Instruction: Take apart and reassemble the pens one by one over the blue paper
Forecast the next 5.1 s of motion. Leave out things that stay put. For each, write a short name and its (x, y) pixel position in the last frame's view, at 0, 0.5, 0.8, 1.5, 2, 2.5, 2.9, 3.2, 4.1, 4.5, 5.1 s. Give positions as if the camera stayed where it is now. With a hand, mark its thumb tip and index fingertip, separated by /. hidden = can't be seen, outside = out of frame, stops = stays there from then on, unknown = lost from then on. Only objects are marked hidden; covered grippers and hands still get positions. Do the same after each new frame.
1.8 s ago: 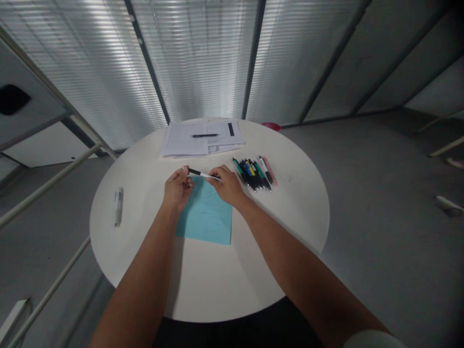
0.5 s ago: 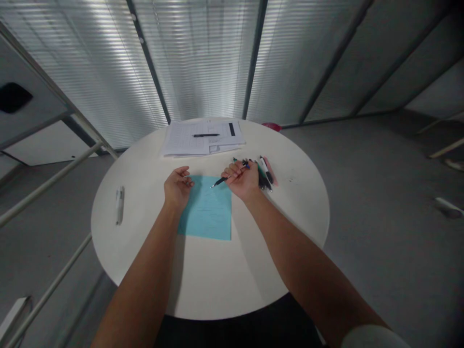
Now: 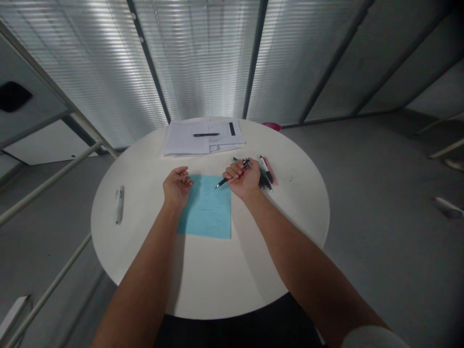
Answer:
white pen with black grip: (232, 175) (224, 171) (228, 170) (228, 172) (232, 175) (228, 182) (230, 174) (239, 163) (238, 168) stops
left hand: (185, 178)/(186, 169) (185, 178)/(186, 169) (186, 177)/(186, 169) (187, 178)/(187, 170) (187, 178)/(187, 170) (187, 178)/(188, 170) (187, 178)/(188, 170) (187, 179)/(188, 170) (188, 178)/(188, 170) (183, 176)/(185, 170) (157, 185)/(148, 183)
right hand: (249, 154)/(244, 167) (239, 151)/(226, 165) (221, 163)/(224, 168) (219, 165)/(224, 176) (226, 161)/(228, 163) (220, 162)/(218, 159) (225, 169)/(229, 147) (229, 175)/(228, 155) (223, 175)/(217, 175) (213, 186)/(207, 189) (214, 184)/(208, 187)

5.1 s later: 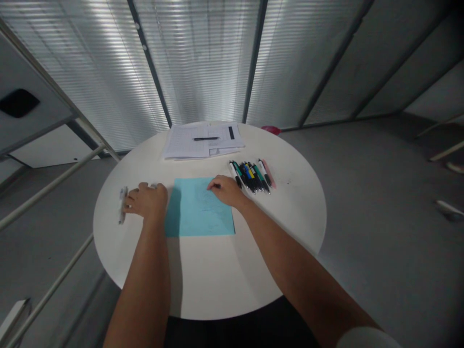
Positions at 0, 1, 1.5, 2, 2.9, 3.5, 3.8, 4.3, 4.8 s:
white retractable pen: (123, 205) (209, 181) (214, 172) (218, 169) (217, 171) stops
left hand: (158, 188)/(149, 186) (207, 185)/(211, 183) (198, 176)/(196, 175) (203, 180)/(201, 176) (204, 181)/(201, 178) (204, 182)/(201, 179) (204, 182)/(201, 179) (204, 182)/(201, 179) (199, 178)/(196, 175)
right hand: (213, 188)/(207, 191) (211, 175)/(209, 177) (224, 162)/(226, 167) (239, 157)/(228, 162) (240, 157)/(218, 166) (237, 158)/(222, 168) (237, 157)/(222, 167) (235, 157)/(218, 166) (238, 156)/(221, 167)

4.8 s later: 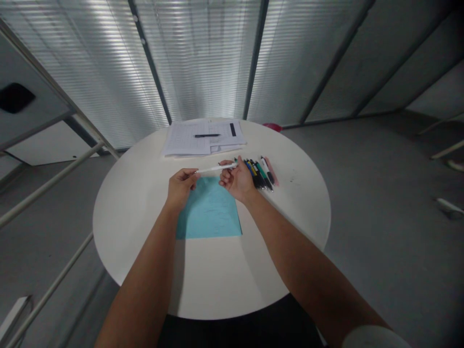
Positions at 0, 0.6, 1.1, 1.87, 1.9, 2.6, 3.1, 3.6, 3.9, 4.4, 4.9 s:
left hand: (200, 175)/(198, 172) (200, 176)/(198, 172) (202, 177)/(199, 174) (197, 173)/(195, 171) (197, 172)/(194, 171) (191, 169)/(188, 172) (188, 167)/(184, 174) stops
right hand: (241, 152)/(224, 163) (241, 153)/(226, 164) (241, 152)/(230, 164) (224, 160)/(227, 167) (223, 161)/(227, 167) (223, 160)/(222, 167) (214, 170)/(219, 165) (218, 164)/(220, 165) stops

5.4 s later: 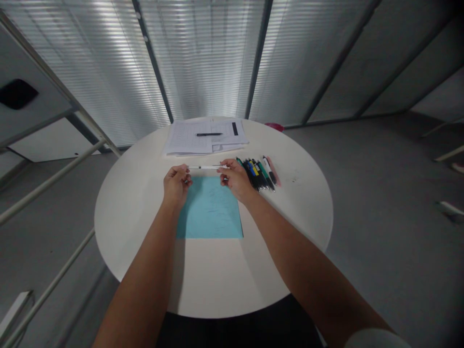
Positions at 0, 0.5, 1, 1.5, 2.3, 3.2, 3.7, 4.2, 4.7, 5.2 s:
white retractable pen: (210, 168) (224, 164) (230, 166) (232, 163) (233, 161) (221, 172) (223, 175) hidden hidden hidden
translucent pen grip section: hidden (185, 168) (186, 172) (189, 174) (190, 175) (187, 177) (182, 181) (184, 184) (184, 184) (188, 180)
pen ink refill: hidden (203, 165) (210, 176) (210, 175) (204, 177) (204, 177) (204, 177) (204, 177) (204, 177) (211, 179)
left hand: (188, 165)/(183, 171) (183, 164)/(179, 169) (180, 166)/(175, 170) (186, 168)/(183, 171) (188, 166)/(186, 169) (183, 172)/(181, 170) (176, 173)/(176, 171) (162, 170)/(160, 174) (179, 177)/(178, 171) (187, 182)/(190, 179)
right hand: (220, 170)/(223, 166) (227, 164)/(232, 160) (233, 160)/(235, 158) (233, 156)/(237, 153) (234, 156)/(237, 154) (219, 175)/(213, 164) (225, 178)/(217, 170) (225, 174)/(217, 170) (217, 181)/(210, 173) (215, 181)/(211, 178)

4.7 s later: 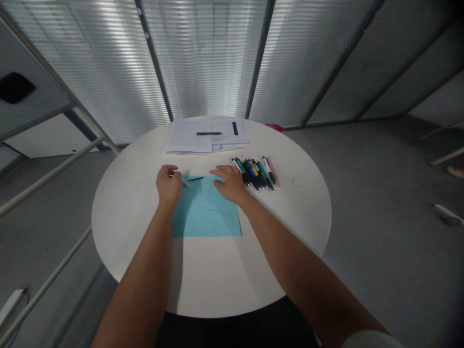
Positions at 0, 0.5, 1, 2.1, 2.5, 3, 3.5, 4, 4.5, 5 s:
translucent pen grip section: (185, 184) (187, 179) (191, 177) (195, 175) (196, 177) (200, 178) stops
pen ink refill: (204, 177) (211, 178) (217, 163) (225, 157) (223, 161) (225, 167) (226, 168) (220, 168) (218, 172) (216, 173)
left hand: (179, 176)/(178, 170) (187, 181)/(189, 178) (194, 177)/(194, 175) (200, 175)/(201, 173) (201, 175)/(202, 173) (206, 179)/(207, 176) stops
right hand: (217, 180)/(210, 172) (215, 181)/(211, 177) (227, 173)/(218, 161) (226, 159)/(230, 161) (224, 161)/(223, 160) (232, 154)/(228, 162) (234, 154)/(230, 161) (218, 164)/(219, 168) (225, 158)/(219, 164) (223, 159)/(216, 167)

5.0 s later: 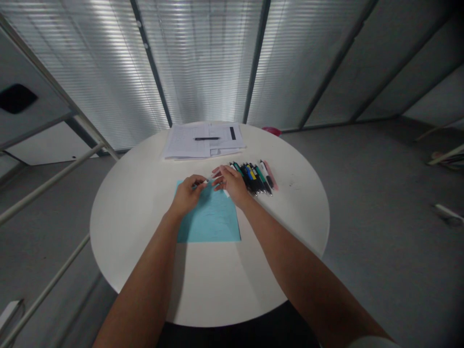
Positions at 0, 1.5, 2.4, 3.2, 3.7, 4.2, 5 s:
white retractable pen: (226, 193) (217, 178) (225, 171) (234, 170) (232, 171) (230, 164) (233, 163)
translucent pen grip section: (199, 184) (192, 177) (193, 178) (194, 179) (195, 181) stops
pen ink refill: (214, 178) (199, 170) (202, 169) (205, 170) (207, 172) (210, 171) (212, 173)
left hand: (205, 184)/(206, 183) (197, 178)/(197, 170) (198, 179)/(198, 171) (200, 179)/(201, 172) (201, 181)/(202, 174) (202, 182)/(204, 175) (203, 184)/(206, 177)
right hand: (220, 164)/(214, 172) (219, 181)/(213, 174) (223, 164)/(222, 164) (235, 154)/(229, 165) (233, 156)/(229, 170) (224, 161)/(223, 164) (227, 159)/(226, 165)

